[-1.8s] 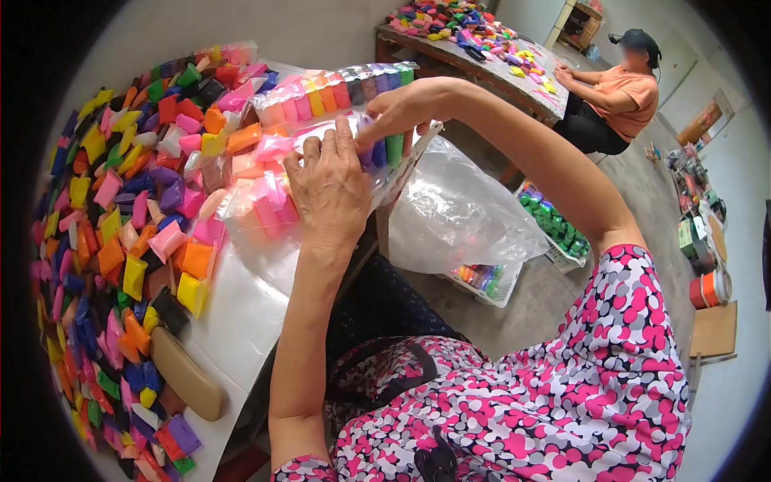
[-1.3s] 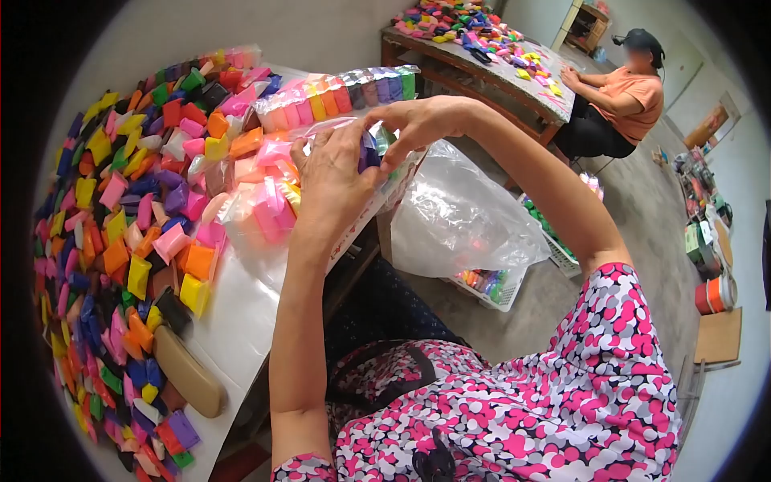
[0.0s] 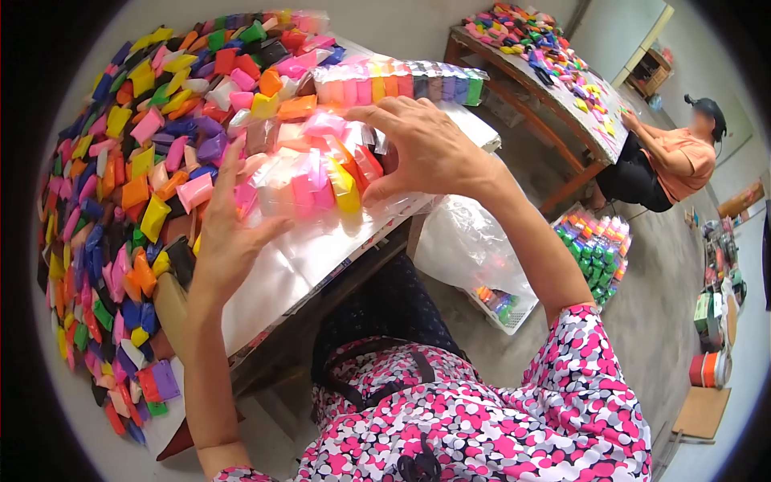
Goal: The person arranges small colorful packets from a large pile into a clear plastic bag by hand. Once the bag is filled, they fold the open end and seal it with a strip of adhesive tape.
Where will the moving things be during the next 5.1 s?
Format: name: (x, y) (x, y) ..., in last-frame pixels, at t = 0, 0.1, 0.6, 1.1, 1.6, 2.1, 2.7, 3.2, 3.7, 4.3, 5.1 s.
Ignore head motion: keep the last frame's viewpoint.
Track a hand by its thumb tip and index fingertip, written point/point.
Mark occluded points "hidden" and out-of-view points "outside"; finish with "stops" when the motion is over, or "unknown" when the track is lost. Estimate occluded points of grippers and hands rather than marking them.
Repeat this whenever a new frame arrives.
clear plastic bag filled with colorful packets: (359, 174) (354, 175) (354, 171) (352, 171) (346, 169) (344, 174) (344, 174) (334, 180) (332, 181) (352, 177) (345, 186)
left hand: (289, 224)/(245, 141) (298, 229)/(253, 151) (319, 231)/(257, 156) (296, 237)/(265, 164) (308, 227)/(260, 165) (298, 240)/(242, 170) (262, 150)/(264, 168) (242, 165)/(246, 180) (241, 173)/(244, 186) (411, 166)/(426, 113) (399, 177)/(422, 148)
right hand: (370, 193)/(349, 117) (370, 194)/(347, 116) (369, 198)/(348, 122) (367, 204)/(333, 124) (343, 197)/(335, 138) (334, 210)/(331, 161) (299, 210)/(286, 149) (269, 206)/(270, 166) (266, 212)/(265, 181) (439, 133)/(410, 105) (431, 92)/(421, 101)

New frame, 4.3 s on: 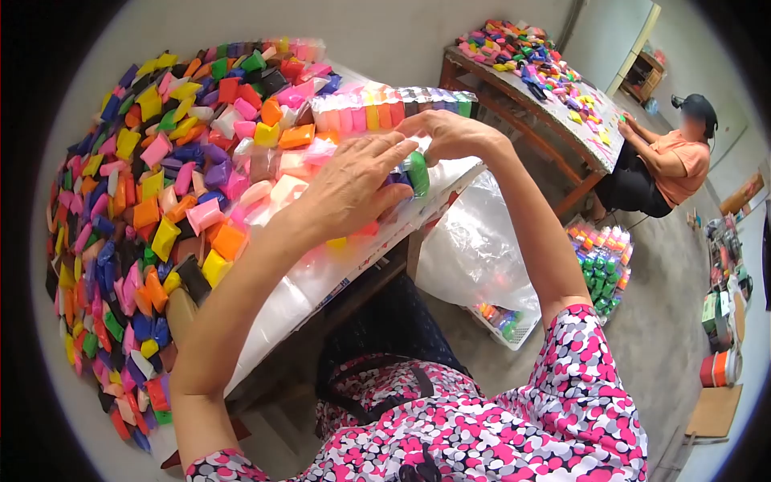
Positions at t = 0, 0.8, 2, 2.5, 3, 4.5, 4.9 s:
left hand: (404, 190)/(415, 142) (394, 201)/(413, 173) (366, 222)/(335, 164) (366, 221)/(351, 161) (367, 220)/(360, 166) (383, 222)/(374, 175) (385, 217)/(380, 154)
right hand: (428, 158)/(401, 133) (420, 121)/(411, 130) (381, 210)/(368, 153) (394, 218)/(381, 171) (392, 220)/(383, 169) (399, 213)/(391, 175) (401, 216)/(382, 161)

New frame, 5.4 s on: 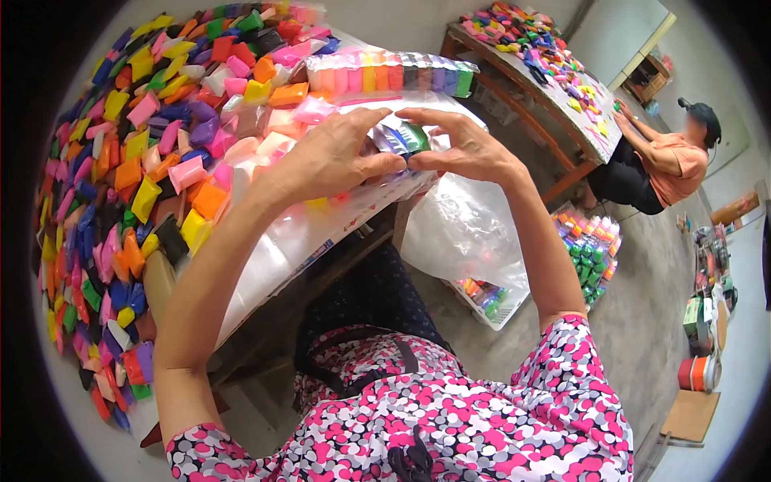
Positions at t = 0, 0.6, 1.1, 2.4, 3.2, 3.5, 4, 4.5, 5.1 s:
clear plastic bag filled with colorful packets: (345, 166) (324, 174) (319, 169) (316, 177) (321, 171) (326, 171) (328, 174) stops
left hand: (397, 163)/(393, 118) (265, 247)/(252, 155) (282, 199)/(282, 140) (279, 211)/(271, 160) (310, 189)/(304, 123) (316, 200)/(307, 144) (310, 196)/(309, 159) (304, 189)/(311, 157) (298, 189)/(310, 142)
right hand: (410, 163)/(398, 114) (351, 217)/(325, 173) (310, 198)/(283, 137) (315, 213)/(292, 158) (335, 188)/(308, 127) (345, 185)/(330, 145) (353, 180)/(327, 145) (333, 177)/(325, 149) (337, 190)/(324, 150)

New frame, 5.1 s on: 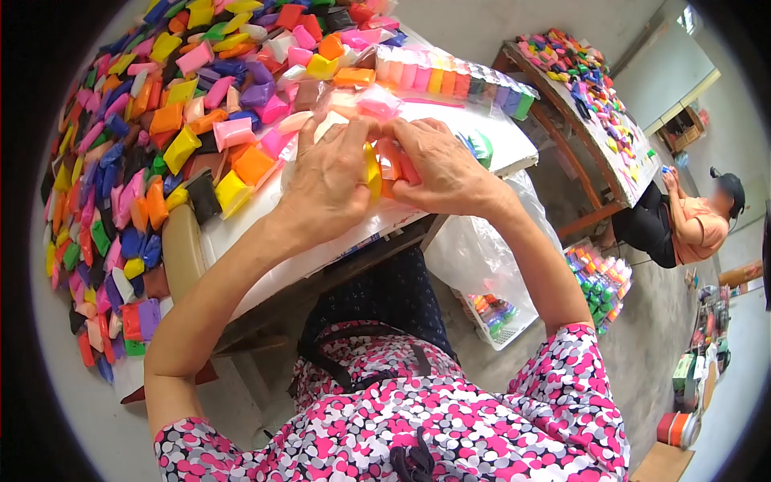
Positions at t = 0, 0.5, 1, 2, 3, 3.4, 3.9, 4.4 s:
clear plastic bag filled with colorful packets: (388, 169) (386, 168) (391, 170) (400, 168) (388, 141) (388, 156) (394, 155) (398, 152)
left hand: (356, 174)/(380, 130) (371, 189)/(381, 123) (380, 184)/(384, 114) (358, 219)/(312, 132) (348, 136)/(305, 123) (336, 157)/(283, 122) (427, 184)/(412, 107) (424, 182)/(416, 105)
right hand: (394, 184)/(388, 141) (404, 183)/(386, 128) (433, 172)/(408, 94) (468, 201)/(509, 110) (453, 117)/(464, 112) (458, 128)/(468, 122) (462, 111)/(471, 119) (473, 97)/(452, 104)

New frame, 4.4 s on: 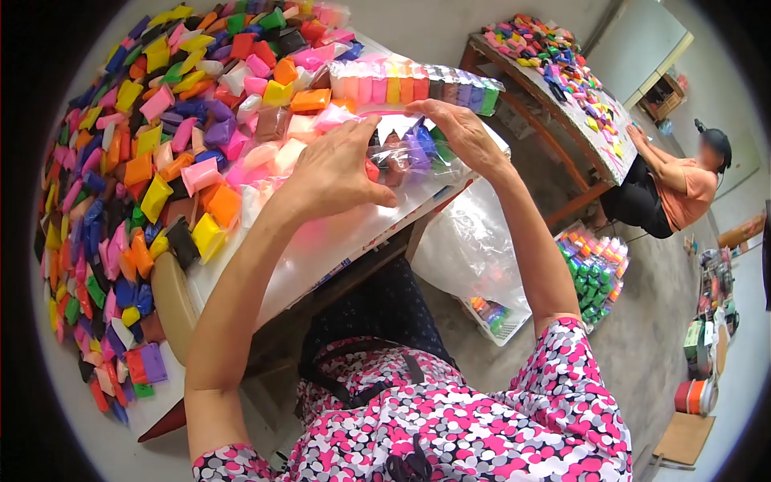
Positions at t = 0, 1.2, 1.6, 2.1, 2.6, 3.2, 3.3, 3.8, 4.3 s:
clear plastic bag filled with colorful packets: (359, 172) (356, 178) (356, 175) (362, 181) (359, 180) (354, 183) (352, 180) (341, 177) (344, 175)
left hand: (388, 199)/(371, 121) (418, 195)/(409, 130) (426, 194)/(435, 111) (445, 133)/(450, 131) (449, 142)/(450, 151) (444, 143)/(435, 145) (440, 117)/(431, 124) (313, 229)/(302, 144) (312, 198)/(307, 144)
right hand: (428, 104)/(410, 112) (447, 96)/(414, 108) (467, 143)/(454, 136) (461, 139)/(470, 159) (451, 140)/(454, 146) (467, 113)/(471, 113) (437, 127)/(437, 118) (355, 139)/(356, 116) (348, 147)/(347, 140)

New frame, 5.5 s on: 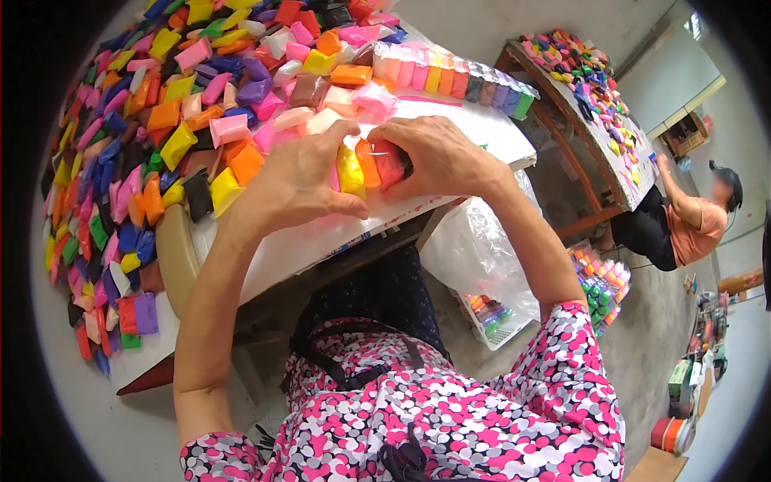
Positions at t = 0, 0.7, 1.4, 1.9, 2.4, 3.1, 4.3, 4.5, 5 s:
left hand: (356, 206)/(350, 149) (351, 208)/(359, 153) (292, 231)/(294, 128) (255, 158)/(258, 157) (271, 154)/(264, 174) (402, 207)/(397, 142) (446, 196)/(443, 123) (461, 194)/(458, 124) (448, 175)/(453, 130)
right hand: (392, 192)/(372, 137) (423, 195)/(378, 127) (388, 211)/(364, 141) (313, 224)/(291, 152) (310, 220)/(275, 145) (372, 125)/(369, 110) (402, 114)/(408, 118) (416, 114)/(422, 118) (410, 104)/(414, 108)

